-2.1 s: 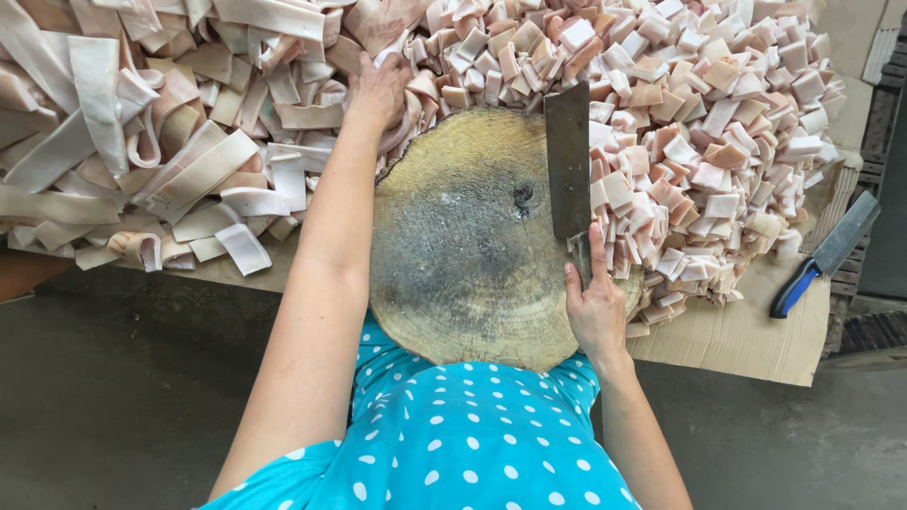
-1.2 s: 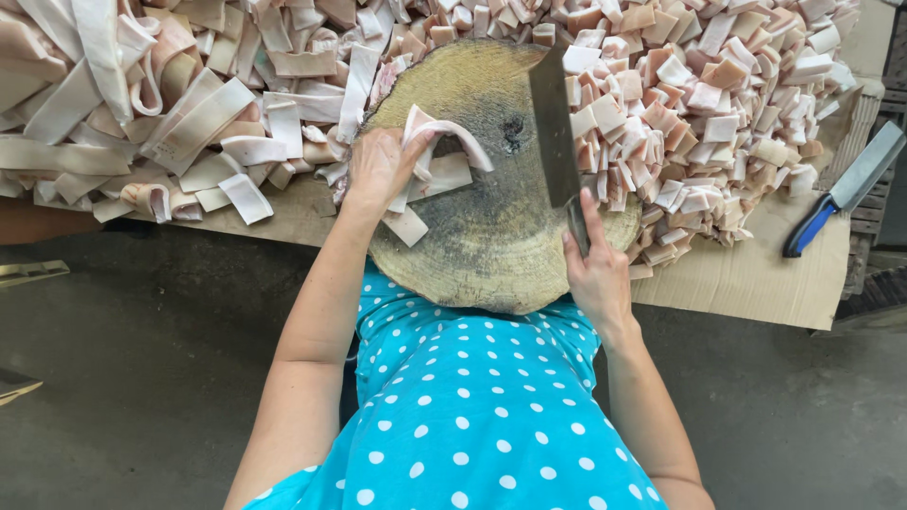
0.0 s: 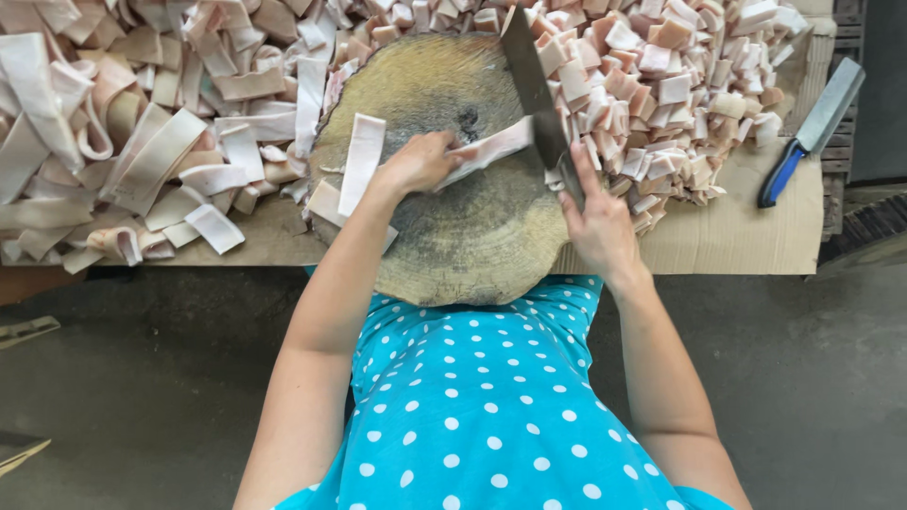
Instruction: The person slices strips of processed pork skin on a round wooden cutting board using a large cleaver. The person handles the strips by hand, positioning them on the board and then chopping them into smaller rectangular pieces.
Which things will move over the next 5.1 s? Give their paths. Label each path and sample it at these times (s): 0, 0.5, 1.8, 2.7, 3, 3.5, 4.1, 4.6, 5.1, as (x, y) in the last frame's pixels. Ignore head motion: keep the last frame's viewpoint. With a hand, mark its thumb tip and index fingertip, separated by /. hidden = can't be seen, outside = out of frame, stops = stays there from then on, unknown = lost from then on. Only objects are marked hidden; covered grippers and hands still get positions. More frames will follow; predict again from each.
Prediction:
large cleaver: (537, 99) (588, 129) (729, 8) (570, 107) (609, 87) (558, 105) (545, 100) (532, 107) (563, 84)
long pinkish pork skin strip: (482, 152) (472, 152) (472, 152) (483, 161) (492, 159) (478, 162) (472, 158) (498, 152) (504, 148)
heap of chopped pork skin pieces: (645, 99) (662, 87) (749, 32) (700, 92) stops
left hand: (462, 161)/(455, 154) (604, 131)/(540, 95) (675, 3)/outside (452, 167)/(444, 159) (462, 166)/(455, 160) (458, 164)/(448, 156) (466, 155)/(457, 151) (482, 147)/(470, 140) (494, 143)/(486, 138)
right hand: (563, 194)/(585, 140) (626, 212)/(643, 165) (725, 118)/(765, 63) (579, 200)/(606, 151) (596, 208)/(636, 159) (575, 203)/(594, 155) (564, 194)/(586, 140) (549, 199)/(564, 145) (571, 202)/(619, 165)

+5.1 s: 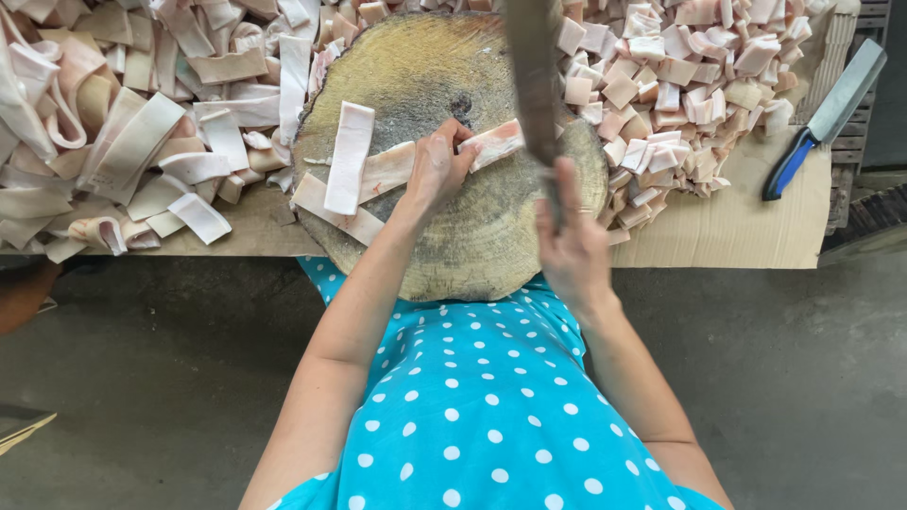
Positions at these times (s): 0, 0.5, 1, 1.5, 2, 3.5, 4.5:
large cleaver: (534, 88) (590, 82) (528, 99) (487, 138) (569, 109) (519, 108) (484, 115)
white pork skin strip: (349, 157) (349, 157) (349, 157) (357, 146) (492, 141) (478, 153) (484, 150)
left hand: (474, 143)/(466, 138) (480, 143)/(478, 133) (473, 144)/(466, 135) (365, 175)/(342, 157) (482, 141)/(475, 142) (457, 151)/(454, 146) (470, 145)/(466, 137)
right hand: (548, 207)/(592, 172) (579, 206)/(621, 156) (547, 211)/(563, 160) (517, 231)/(530, 182) (571, 202)/(606, 154) (537, 214)/(555, 159) (513, 222)/(526, 169)

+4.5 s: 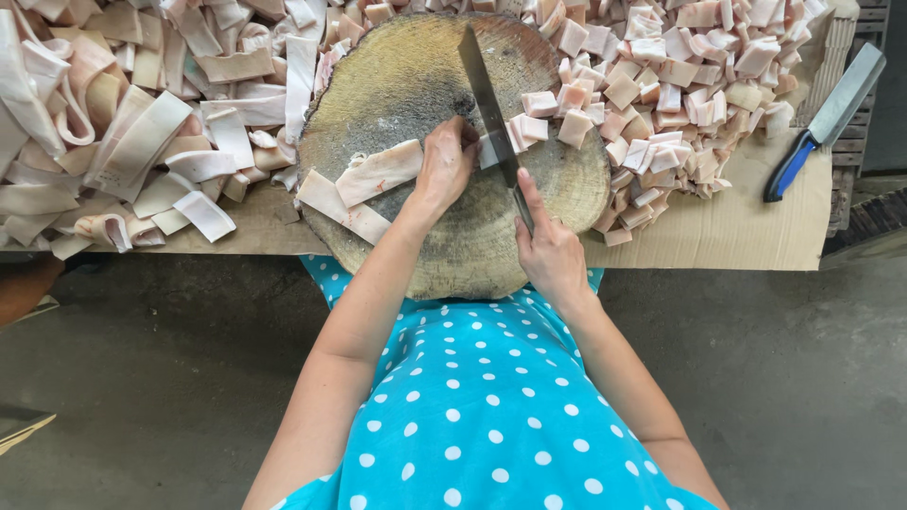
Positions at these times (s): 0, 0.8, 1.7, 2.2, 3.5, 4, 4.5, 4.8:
large cleaver: (490, 113) (503, 128) (554, 89) (520, 98) (525, 95) (501, 109) (470, 139) (574, 108)
wide cream pork skin strip: (380, 171) (378, 168) (488, 135) (478, 141) (490, 144) (487, 147) hidden hidden
narrow pale pork skin strip: (343, 207) (343, 207) (343, 207) (343, 207) (343, 207) (343, 207) (355, 201) (368, 208)
left hand: (475, 143)/(471, 136) (376, 181)/(357, 163) (463, 138)/(461, 132) (455, 143)/(448, 135) (469, 138)/(474, 141) (475, 143)/(470, 136) (334, 189)/(312, 168) (364, 166)/(347, 153)
right hand: (517, 221)/(532, 167) (528, 226)/(547, 178) (566, 200)/(590, 147) (545, 200)/(562, 145) (543, 213)/(563, 158) (525, 206)/(543, 148) (508, 230)/(519, 177) (573, 198)/(601, 150)

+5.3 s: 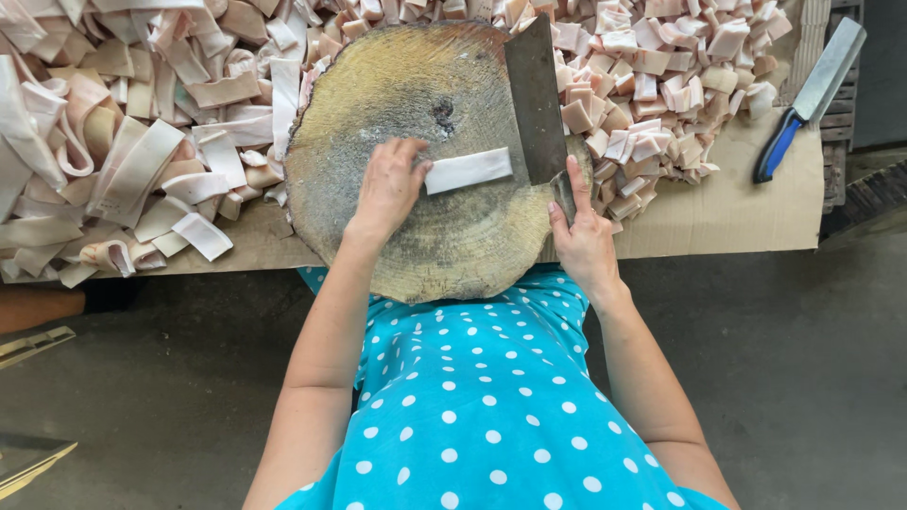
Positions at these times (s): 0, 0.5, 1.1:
large cleaver: (537, 111) (532, 112) (495, 101)
narrow pale pork skin strip: (466, 171) (476, 145) (455, 140)
left hand: (438, 171)/(436, 146) (449, 148)/(446, 145) (438, 149)/(431, 143)
right hand: (551, 206)/(577, 155) (547, 209)/(571, 159) (520, 208)/(532, 155)

